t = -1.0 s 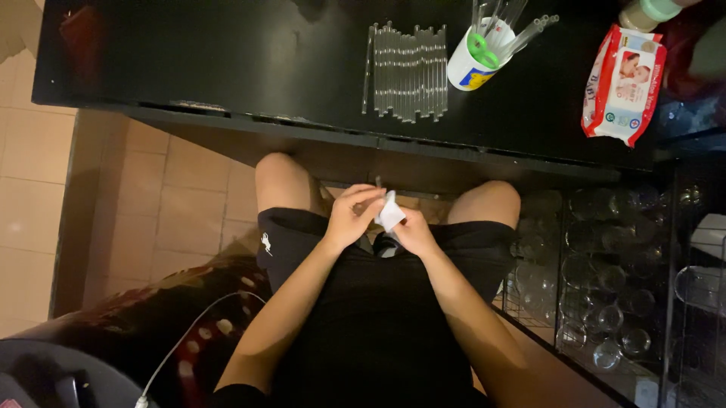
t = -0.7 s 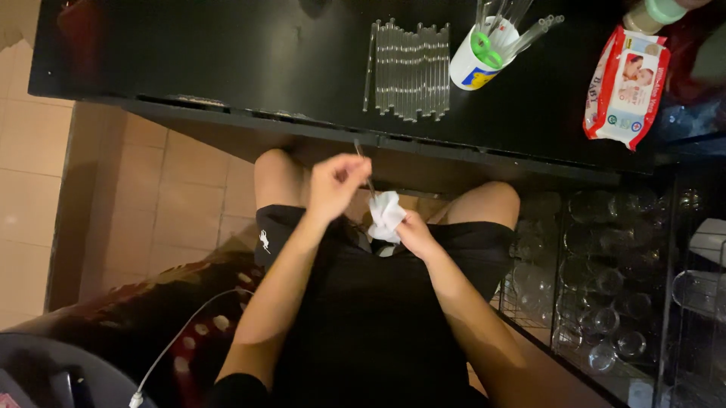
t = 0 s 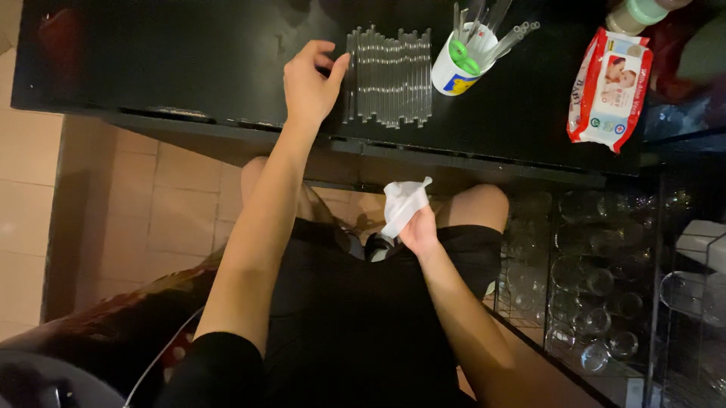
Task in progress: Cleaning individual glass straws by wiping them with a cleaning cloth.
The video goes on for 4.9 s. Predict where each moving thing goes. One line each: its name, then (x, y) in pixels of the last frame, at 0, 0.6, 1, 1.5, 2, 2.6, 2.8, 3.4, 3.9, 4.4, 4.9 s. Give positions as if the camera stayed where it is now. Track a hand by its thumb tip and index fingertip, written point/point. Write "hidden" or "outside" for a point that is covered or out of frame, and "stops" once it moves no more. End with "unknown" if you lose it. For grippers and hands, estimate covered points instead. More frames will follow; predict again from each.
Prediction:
white cleaning wipe: (404, 204) (411, 201) (415, 205) (400, 198) (417, 191) (414, 195) (413, 194) (398, 199) (416, 195) (369, 219) (367, 217)
clear glass straw: hidden hidden (486, 32) (373, 183) (383, 206) (385, 207) (385, 205) (389, 200) (387, 206) (364, 211) (356, 202)
left hand: (347, 61)/(331, 48) (493, 36)/(501, 6) (494, 16)/(490, 7) (364, 188)/(360, 184) (365, 221)/(361, 220) (366, 221)/(364, 218) (366, 217)/(365, 214) (371, 215)/(369, 211) (370, 217)/(369, 215) (350, 190)/(356, 182) (338, 183)/(337, 174)
right hand: (420, 191)/(398, 185) (431, 188)/(410, 181) (436, 190)/(415, 184) (413, 198)/(399, 184) (418, 192)/(416, 182) (410, 192)/(409, 186) (406, 195)/(406, 186) (398, 197)/(396, 189) (411, 195)/(411, 187) (373, 221)/(365, 213) (368, 220)/(363, 214)

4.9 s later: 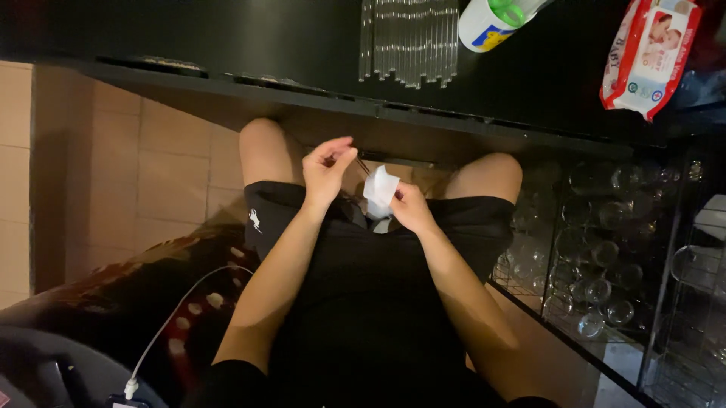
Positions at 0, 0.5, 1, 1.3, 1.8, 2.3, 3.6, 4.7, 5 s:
white cleaning wipe: (380, 190) (377, 190) (381, 187) (382, 188) (383, 189) (416, 173) (388, 187) (404, 176) (406, 176)
clear glass straw: (370, 175) (369, 177) (364, 171) (376, 180) (370, 179) (414, 175) (382, 178) (363, 28) hidden
left hand: (353, 153)/(351, 143) (358, 155)/(357, 147) (345, 150)/(342, 145) (366, 166)/(365, 159) (360, 159)/(354, 169) (380, 173)/(381, 178) (379, 165)/(382, 158) (369, 40)/(364, 10) (390, 55)/(376, 5)
right hand: (382, 193)/(376, 187) (379, 194)/(375, 190) (386, 194)/(378, 185) (385, 195)/(380, 185) (385, 194)/(380, 187) (416, 174)/(411, 163) (385, 191)/(378, 187) (419, 166)/(401, 159) (420, 164)/(402, 157)

